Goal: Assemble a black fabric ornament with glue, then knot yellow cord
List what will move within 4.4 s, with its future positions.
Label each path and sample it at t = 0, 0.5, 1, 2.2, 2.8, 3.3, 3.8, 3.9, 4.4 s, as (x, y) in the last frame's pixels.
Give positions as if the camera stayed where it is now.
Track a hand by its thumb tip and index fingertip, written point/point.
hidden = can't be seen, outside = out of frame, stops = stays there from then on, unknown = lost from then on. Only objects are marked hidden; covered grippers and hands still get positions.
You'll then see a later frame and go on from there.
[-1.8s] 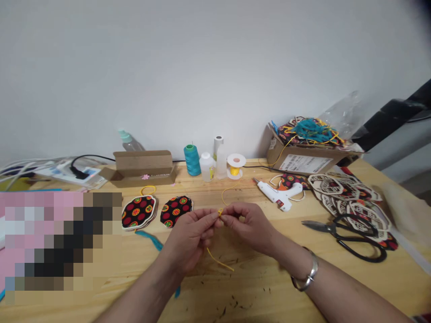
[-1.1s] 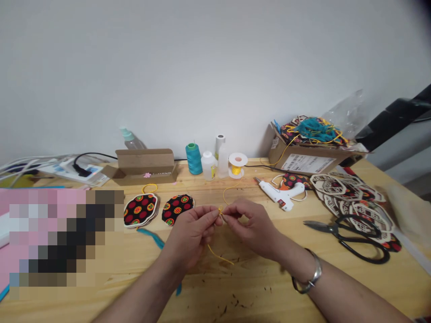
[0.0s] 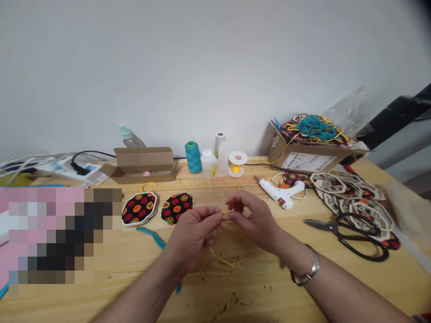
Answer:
right hand: (227, 214)/(228, 207) (223, 215)/(226, 214) (226, 212)/(226, 218) (224, 212)/(226, 217) (225, 215)/(225, 214) (225, 215)/(226, 216) stops

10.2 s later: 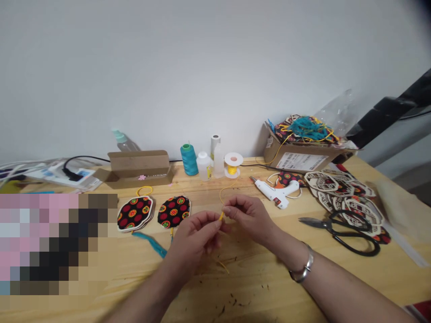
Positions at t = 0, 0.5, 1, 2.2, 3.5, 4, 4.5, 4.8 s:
right hand: (224, 209)/(226, 213) (224, 211)/(224, 215) (226, 208)/(229, 214) (223, 210)/(223, 215) (226, 210)/(229, 216) (224, 207)/(225, 216) (225, 207)/(229, 209) (227, 205)/(230, 205)

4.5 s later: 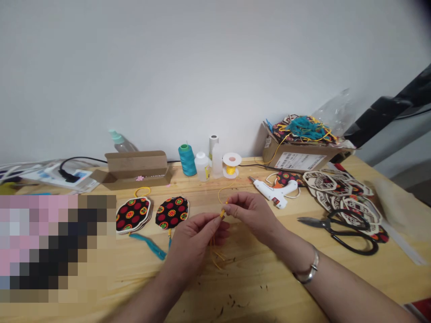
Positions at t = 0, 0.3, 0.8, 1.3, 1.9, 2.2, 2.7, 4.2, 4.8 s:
left hand: (223, 218)/(227, 218) (223, 218)/(227, 219) (227, 225)/(232, 227) (227, 223)/(229, 218) (222, 216)/(231, 218) (225, 220)/(231, 216) (224, 220)/(228, 217) (222, 220)/(227, 219) (222, 217)/(223, 224)
right hand: (223, 208)/(227, 210) (225, 205)/(228, 205) (229, 200)/(231, 201) (226, 204)/(228, 202) (222, 210)/(223, 210) (222, 211)/(223, 210) (221, 209)/(221, 212) (221, 217)/(221, 216) (221, 218)/(221, 216)

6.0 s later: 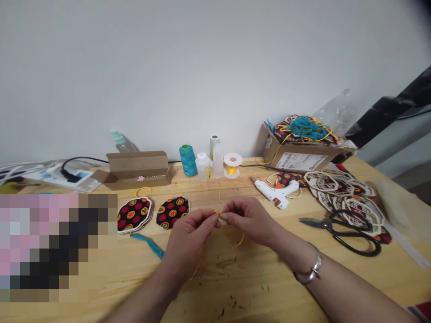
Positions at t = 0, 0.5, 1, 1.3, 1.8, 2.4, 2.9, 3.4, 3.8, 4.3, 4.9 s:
left hand: (220, 216)/(221, 223) (220, 216)/(220, 224) (218, 214)/(218, 221) (213, 209)/(213, 214) (213, 209)/(211, 214) (223, 218)/(229, 221) (223, 218)/(226, 226) (223, 217)/(225, 218) (222, 216)/(221, 215) (217, 211)/(218, 217) (217, 211)/(217, 221)
right hand: (222, 217)/(223, 219) (222, 216)/(222, 219) (220, 222)/(219, 226) (221, 229)/(218, 236) (225, 215)/(226, 220) (219, 214)/(224, 217) (217, 214)/(224, 218) (216, 210)/(224, 216) (213, 203)/(218, 206) (215, 204)/(218, 206) (212, 207)/(218, 211)

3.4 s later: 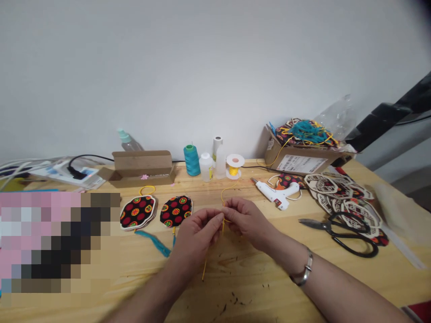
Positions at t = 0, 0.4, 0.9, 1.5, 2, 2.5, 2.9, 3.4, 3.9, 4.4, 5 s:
yellow cord: (223, 220) (217, 210) (218, 209) (217, 209) (221, 209) (219, 209) (220, 212) (220, 212) (221, 209) (221, 208) (225, 213)
left hand: (226, 215)/(228, 217) (226, 214)/(224, 213) (220, 209)/(221, 216) (221, 209)/(220, 219) (221, 211)/(222, 219) (221, 210)/(221, 218) (222, 213)/(222, 221) (224, 213)/(222, 222) (223, 211)/(222, 215) (223, 211)/(218, 219) (228, 220)/(229, 228)
right hand: (219, 208)/(227, 214) (216, 202)/(221, 205) (218, 203)/(221, 205) (216, 205)/(221, 210) (223, 197)/(222, 212) (219, 209)/(220, 212) (222, 209)/(223, 214) (222, 209)/(223, 214) (223, 203)/(228, 210) (224, 200)/(228, 207) (223, 199)/(227, 208)

